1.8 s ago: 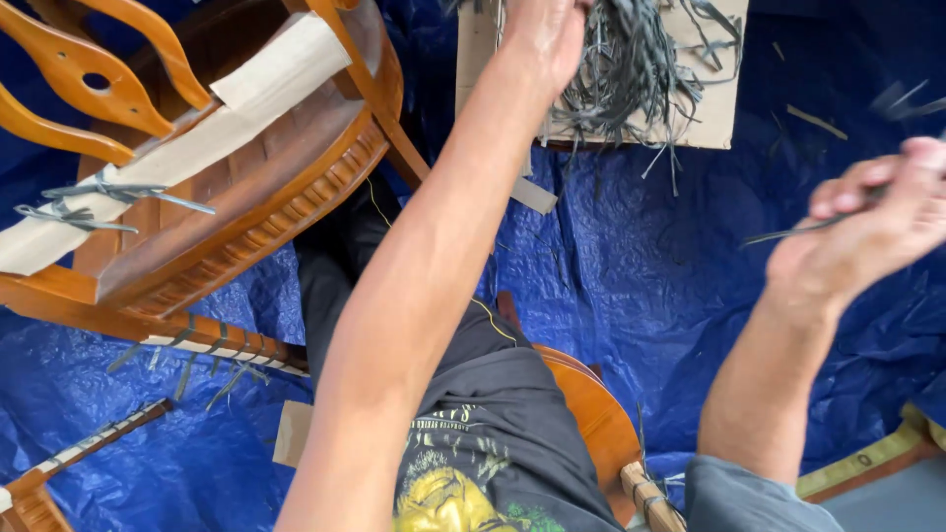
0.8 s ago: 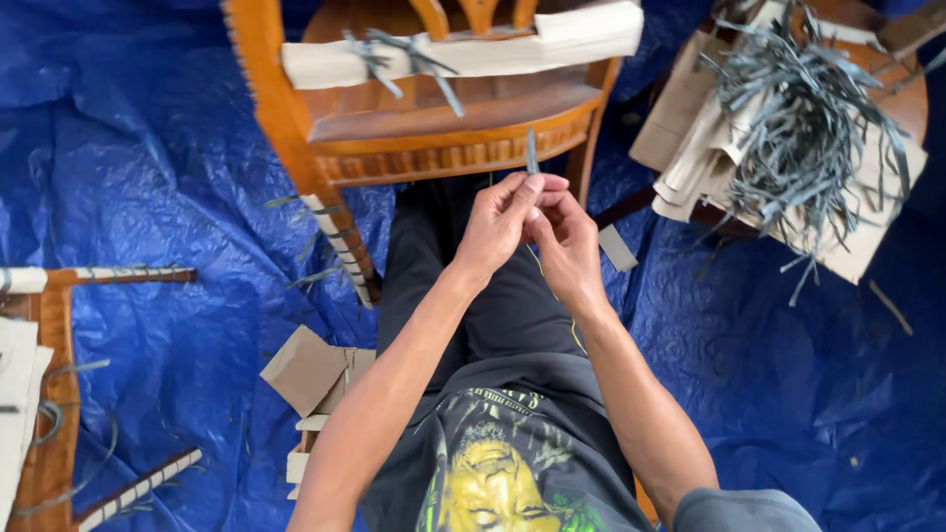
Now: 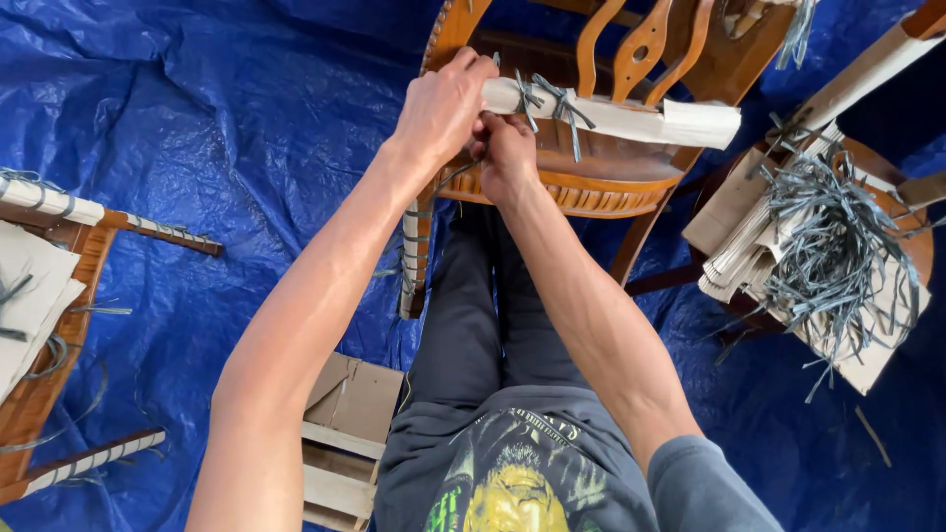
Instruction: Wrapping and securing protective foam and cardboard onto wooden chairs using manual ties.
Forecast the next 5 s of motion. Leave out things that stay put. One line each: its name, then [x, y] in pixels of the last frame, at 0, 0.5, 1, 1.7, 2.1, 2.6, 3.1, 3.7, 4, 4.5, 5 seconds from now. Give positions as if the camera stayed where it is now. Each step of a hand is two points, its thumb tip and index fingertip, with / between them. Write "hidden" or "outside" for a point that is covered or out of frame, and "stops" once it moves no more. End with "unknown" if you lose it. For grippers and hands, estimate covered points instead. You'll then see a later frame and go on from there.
gray plastic tie strip: [488, 100] [509, 60] [500, 45] [491, 66] [495, 45] [523, 55] [504, 42] [512, 46] [475, 85] [461, 77] [480, 92]
left hand: [478, 104]/[488, 73] [483, 64]/[480, 24] [481, 54]/[477, 45] [476, 97]/[480, 82] [496, 89]/[487, 69] [486, 82]/[486, 53] [495, 57]/[480, 43] [497, 63]/[483, 60] [478, 107]/[469, 109] [475, 104]/[473, 109] [474, 136]/[471, 133]
right hand: [485, 110]/[482, 106] [482, 112]/[491, 120] [479, 116]/[464, 130] outside/[500, 20] outside [478, 104]/[472, 100] [479, 95]/[470, 106] [488, 126]/[475, 140] [470, 150]/[459, 162] [496, 92]/[484, 68] [494, 30]/[506, 30]

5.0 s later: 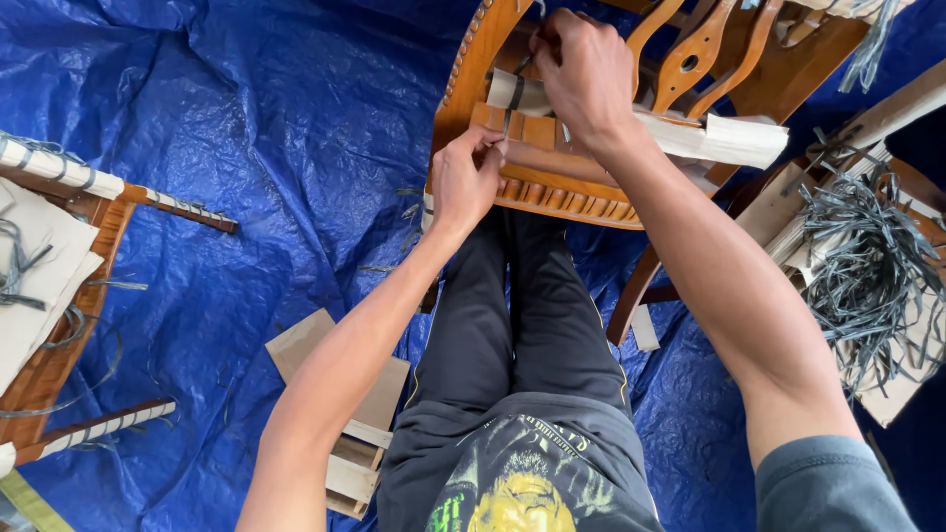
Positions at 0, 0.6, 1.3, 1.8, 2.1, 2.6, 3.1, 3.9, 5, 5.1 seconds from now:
gray plastic tie strip: [514, 98] [516, 106] [516, 101] [520, 98] [535, 86] [524, 112] [528, 105] [516, 102] [509, 64] [510, 72]
left hand: [504, 142]/[501, 139] [499, 167]/[499, 167] [486, 176]/[478, 175] [503, 131]/[494, 131] [541, 68]/[530, 67] [518, 100]/[519, 72] [518, 100]/[515, 100] [507, 124]/[508, 134] [538, 44]/[513, 52] [547, 44]/[526, 44]
right hand: [536, 35]/[548, 36] [528, 29]/[540, 35] [532, 40]/[537, 42] [538, 69]/[536, 71] [520, 109]/[517, 94] [537, 103]/[525, 92] [539, 105]/[536, 89] [536, 53]/[541, 47] [523, 86]/[523, 75] [526, 83]/[528, 78]

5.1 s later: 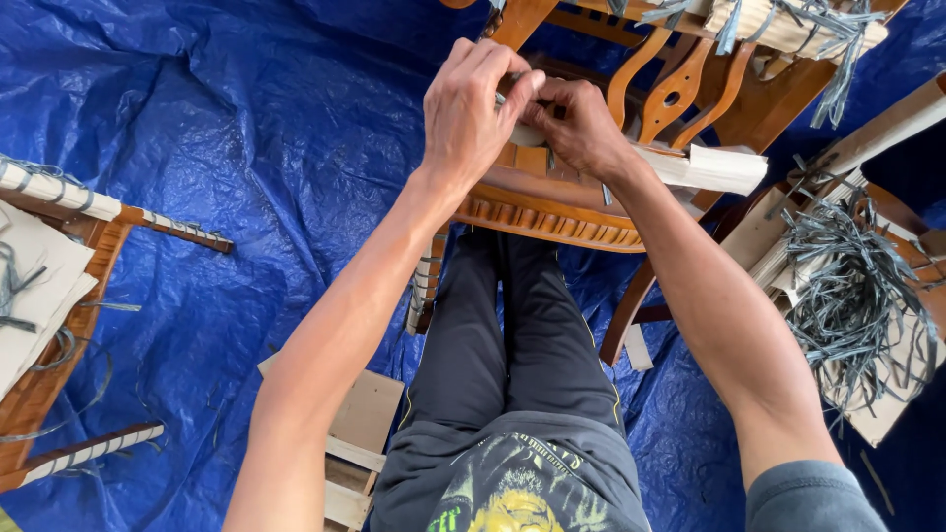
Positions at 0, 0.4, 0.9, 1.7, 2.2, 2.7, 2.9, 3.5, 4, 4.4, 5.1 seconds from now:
gray plastic tie strip: [503, 100] [523, 104] [515, 116] [515, 130] [524, 125] [512, 120] [506, 113] stops
bundle of gray plastic ties: [854, 284] [854, 284] [854, 284] [854, 284] [854, 284] [854, 284] [854, 284] [854, 284] [853, 297] [894, 287] [899, 290]
left hand: [537, 75]/[516, 75] [505, 106]/[505, 102] [512, 123]/[511, 80] [506, 106]/[515, 91] [506, 110]/[497, 107] [495, 129]/[488, 125] [491, 161]/[481, 147] [523, 333]/[524, 321] [535, 331]/[536, 320] [687, 290]/[699, 267] [835, 279]/[830, 226]
right hand: [519, 110]/[521, 105] [523, 102]/[526, 111] [523, 117]/[530, 118] [525, 117]/[530, 105] [529, 110]/[533, 100] [545, 87]/[547, 80] [571, 137]/[569, 111] [811, 333]/[814, 329] [857, 291]/[872, 281] [908, 293]/[929, 271] [896, 285]/[911, 270]

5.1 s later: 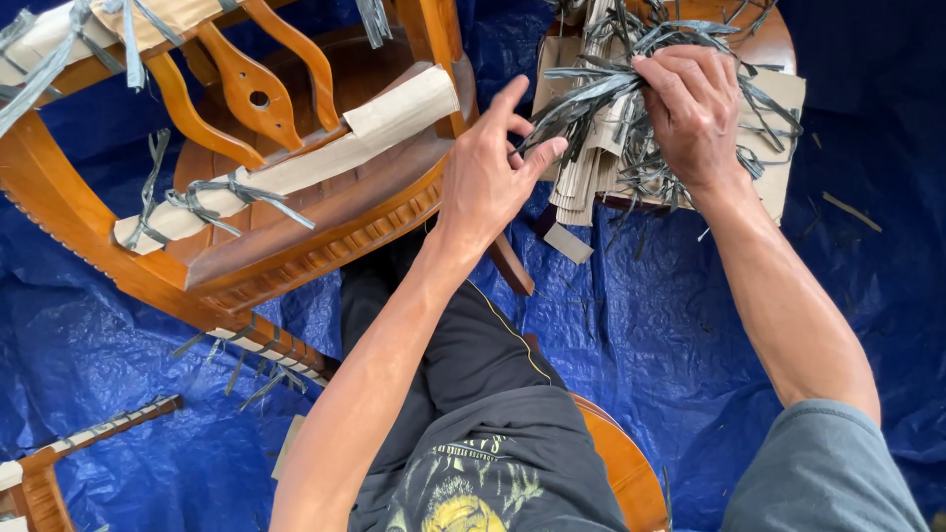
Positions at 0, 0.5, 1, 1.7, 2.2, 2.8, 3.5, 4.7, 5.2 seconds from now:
gray plastic tie strip: [544, 130] [500, 96] [401, 264] [478, 214] [417, 156] [400, 212] [405, 204] [414, 220] [423, 224]
bundle of gray plastic ties: [643, 96] [653, 99] [638, 121] stops
left hand: [560, 142]/[526, 90] [404, 156]/[412, 148] [368, 282]/[366, 284] [364, 178]/[351, 140] [368, 153]/[353, 117] [369, 136]/[362, 107] [372, 104]/[372, 92] [369, 94]/[369, 89] [370, 142]/[368, 122]
right hand: [651, 85]/[642, 66] [678, 64]/[668, 53] [463, 201]/[449, 171] [488, 219]/[485, 221] [397, 179]/[387, 168] [393, 113]/[381, 127] [384, 112]/[383, 130] [380, 114]/[394, 150] [380, 129]/[393, 144]

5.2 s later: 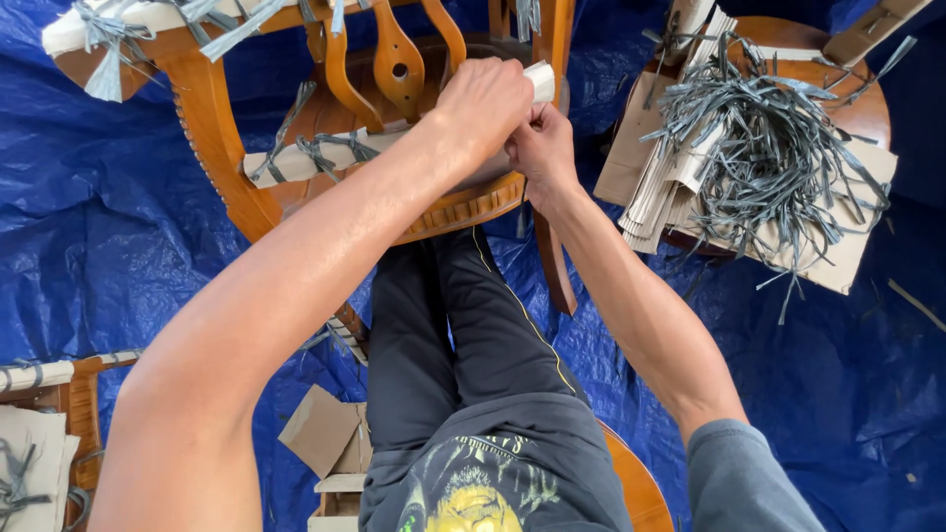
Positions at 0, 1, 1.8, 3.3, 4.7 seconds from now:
gray plastic tie strip: [523, 207] [496, 78] hidden [534, 123] [492, 103]
left hand: [496, 119]/[500, 101] [481, 142]/[484, 136] [496, 120]/[492, 102] [522, 120]/[518, 108] [484, 150]/[486, 144]
right hand: [509, 109]/[516, 125] [487, 55]/[495, 57] [474, 116]/[470, 104] [507, 117]/[499, 105] [484, 55]/[492, 48]

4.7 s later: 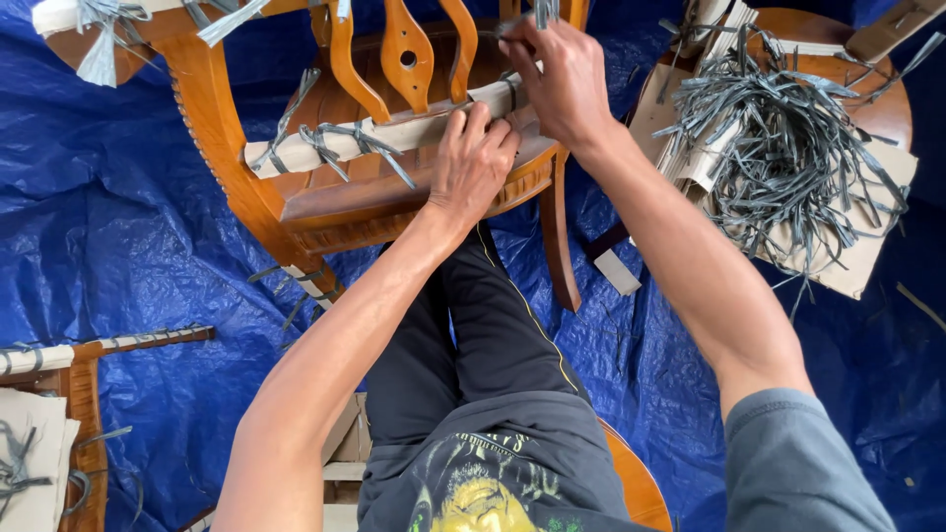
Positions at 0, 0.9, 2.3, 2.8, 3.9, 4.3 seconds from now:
gray plastic tie strip: [511, 89] [511, 89] [519, 36] hidden [520, 73] hidden
left hand: [501, 138]/[503, 131] [505, 147]/[512, 146] [517, 40]/[502, 44] [553, 60]/[551, 49] [492, 68]/[510, 68] [502, 70]/[509, 42]
right hand: [506, 37]/[515, 30] [477, 28]/[485, 19] [511, 75]/[518, 63] [521, 71]/[523, 79] [522, 84]/[525, 74] [524, 103]/[521, 92]

